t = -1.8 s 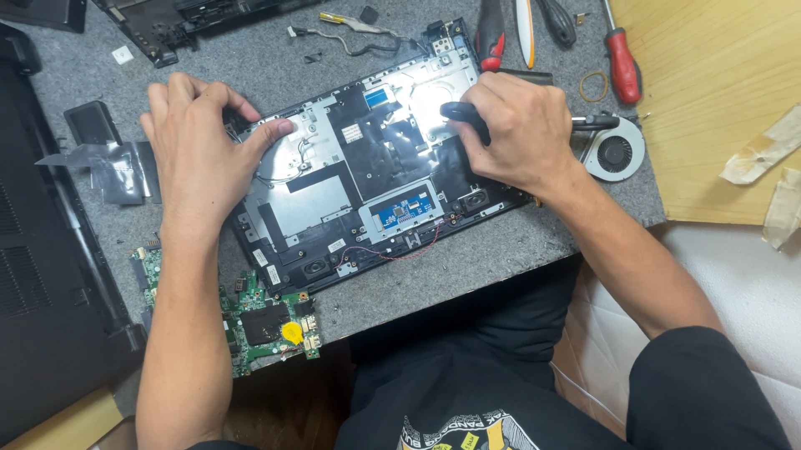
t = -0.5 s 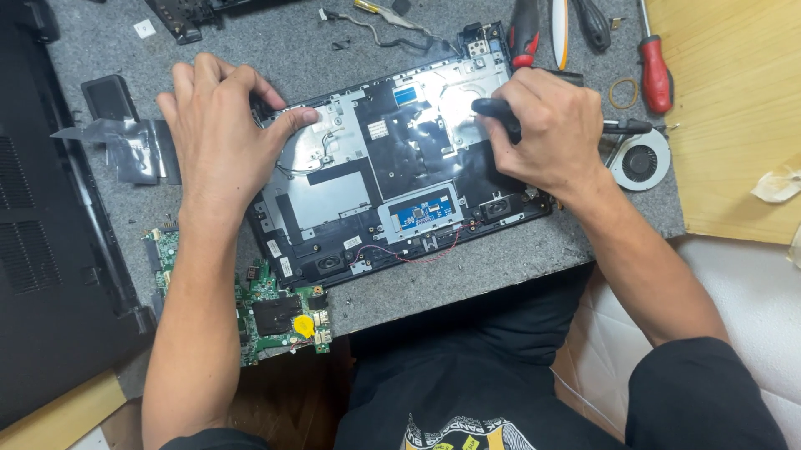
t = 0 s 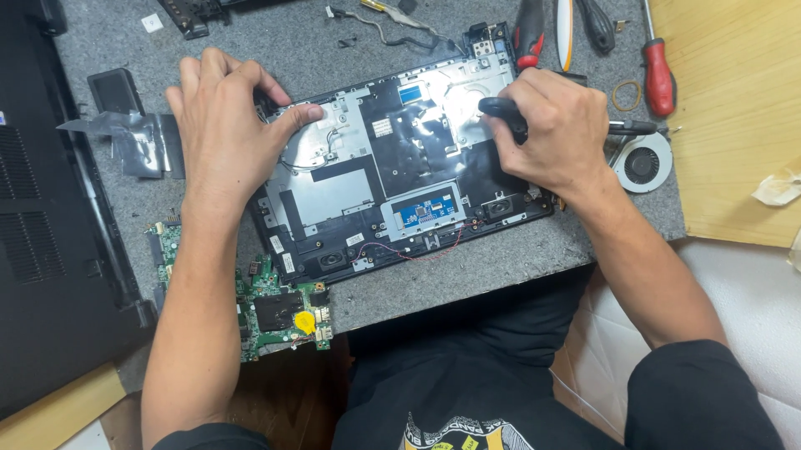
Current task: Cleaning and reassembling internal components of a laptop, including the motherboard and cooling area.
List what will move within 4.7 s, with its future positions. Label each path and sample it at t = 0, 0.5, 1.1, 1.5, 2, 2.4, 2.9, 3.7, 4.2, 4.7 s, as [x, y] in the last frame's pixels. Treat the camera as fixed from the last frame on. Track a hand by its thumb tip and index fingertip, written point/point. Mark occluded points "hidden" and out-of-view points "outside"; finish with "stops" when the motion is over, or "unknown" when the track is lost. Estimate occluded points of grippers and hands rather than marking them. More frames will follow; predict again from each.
right hand: [491, 115]/[512, 111] [488, 116]/[514, 113] [479, 115]/[510, 116] [479, 114]/[510, 115] [472, 116]/[503, 113] [476, 123]/[507, 122] [501, 107]/[529, 106] [492, 111]/[520, 113] [486, 114]/[518, 118] [481, 114]/[517, 114]

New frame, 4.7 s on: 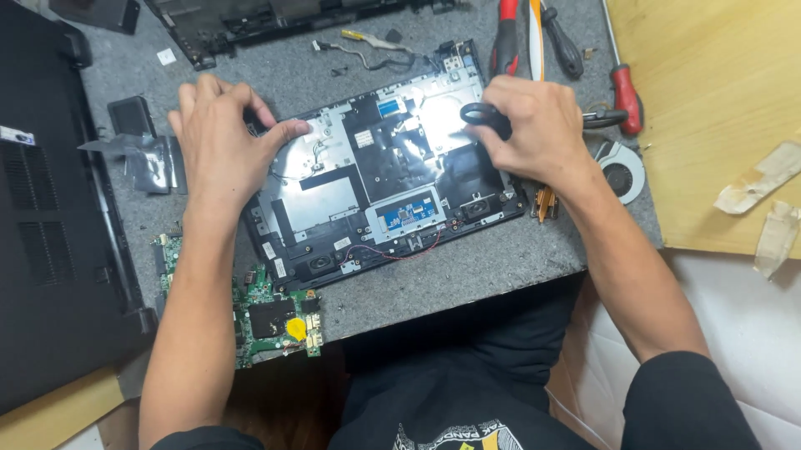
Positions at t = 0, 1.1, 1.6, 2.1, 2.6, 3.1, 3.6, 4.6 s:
black-handled scissors: [542, 117] [539, 108] [536, 110] [540, 112] [546, 98] [538, 77] [543, 70] [536, 61]
left hand: [313, 128]/[270, 128] [312, 128]/[272, 135] [311, 130]/[270, 137] [313, 129]/[271, 135] [305, 124]/[310, 113] [317, 137]/[325, 117] stops
right hand: [462, 129]/[494, 126] [465, 109]/[490, 109] [462, 112]/[483, 115] [465, 115]/[488, 120] [469, 114]/[505, 106] [490, 110]/[492, 102] [497, 113]/[503, 102] [494, 105]/[492, 97]

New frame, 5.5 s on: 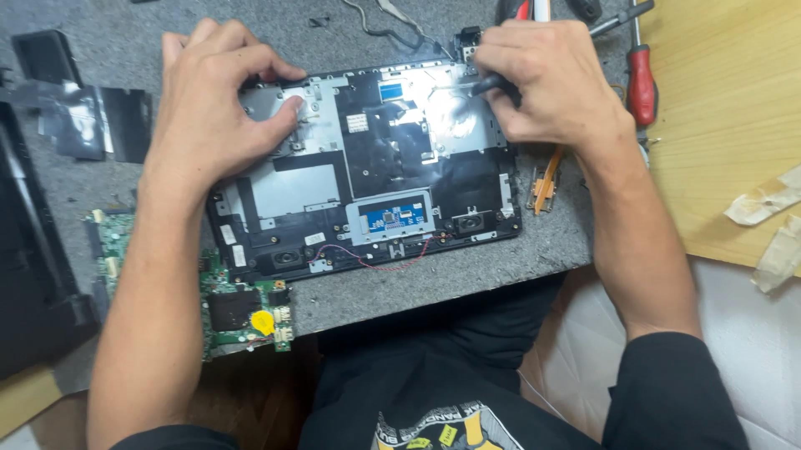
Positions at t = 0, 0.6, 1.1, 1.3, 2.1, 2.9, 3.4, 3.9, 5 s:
black-handled scissors: [559, 50] [553, 53] [547, 56] [551, 63] [533, 103] [533, 98] [537, 98] [531, 105] [537, 99]
right hand: [502, 95]/[504, 83] [496, 97]/[503, 82] [489, 101]/[493, 86] [496, 92]/[496, 81] [465, 104]/[483, 101] [458, 105]/[479, 100] [461, 99]/[472, 96] [455, 115]/[469, 110] [466, 124]/[473, 118]

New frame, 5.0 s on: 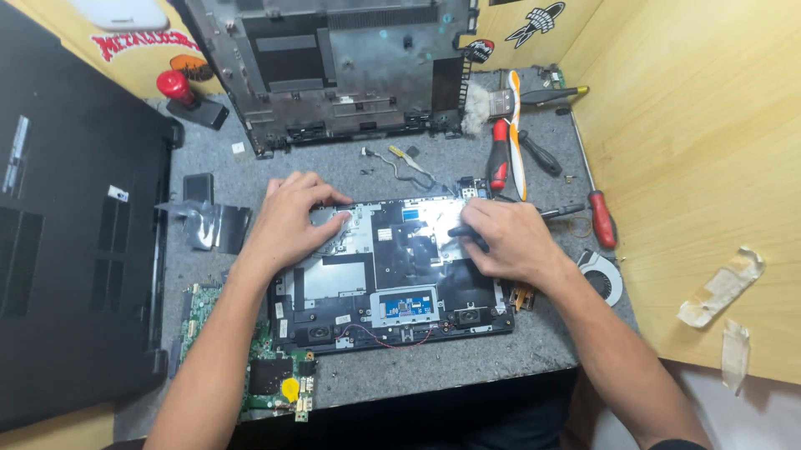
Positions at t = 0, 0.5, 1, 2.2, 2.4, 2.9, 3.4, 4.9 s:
right hand: [465, 238]/[470, 233] [462, 235]/[466, 228] [467, 227]/[469, 225] [462, 223]/[466, 221] [462, 218]/[468, 220] [453, 219]/[471, 225] [456, 215]/[471, 218] [481, 215]/[479, 219]

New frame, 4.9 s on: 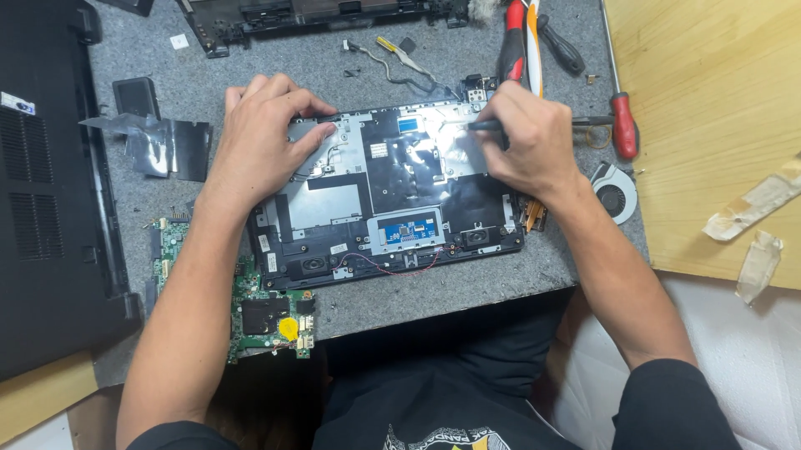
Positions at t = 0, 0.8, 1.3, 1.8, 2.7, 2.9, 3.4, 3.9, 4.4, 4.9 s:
black-handled scissors: [541, 124] [533, 131] [544, 127] [571, 113] [562, 116] [576, 113] [559, 110] [570, 97] [557, 96] [556, 121]
right hand: [490, 121]/[489, 126] [484, 162]/[483, 150] [490, 155]/[489, 145] [503, 128]/[508, 120] [495, 133]/[502, 124] [500, 133]/[508, 124] [490, 129]/[499, 128] [500, 125]/[509, 127] [492, 126]/[496, 127] [500, 144]/[506, 140]

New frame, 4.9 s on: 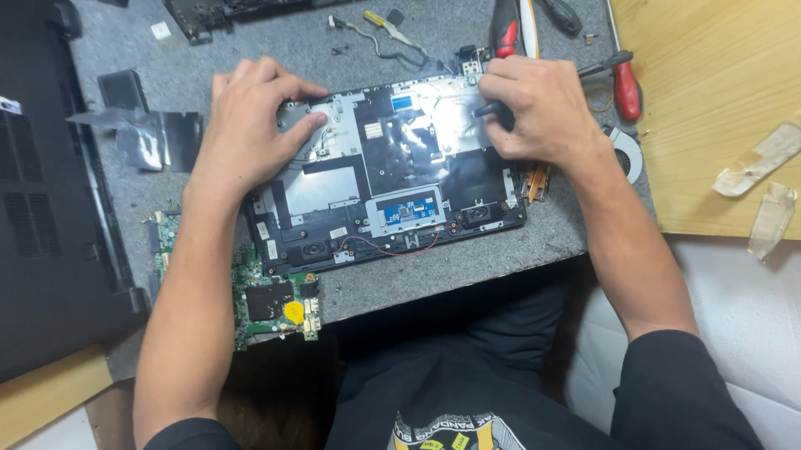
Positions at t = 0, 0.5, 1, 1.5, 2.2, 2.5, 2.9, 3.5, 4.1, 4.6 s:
black-handled scissors: [553, 84] [589, 62] [600, 17] [598, 36] stops
orange and white toothbrush: [528, 22] [528, 22] [528, 22] [530, 64] [554, 130] [508, 139] [526, 102] [522, 111] [539, 113] [545, 103]
right hand: [497, 116]/[503, 111] [557, 42]/[559, 29] [559, 4]/outside [554, 87]/[546, 67] [555, 157]/[557, 160] [523, 152]/[527, 161] [542, 117]/[547, 116] [536, 135]/[539, 135] [541, 133]/[543, 131] [540, 121]/[537, 118]

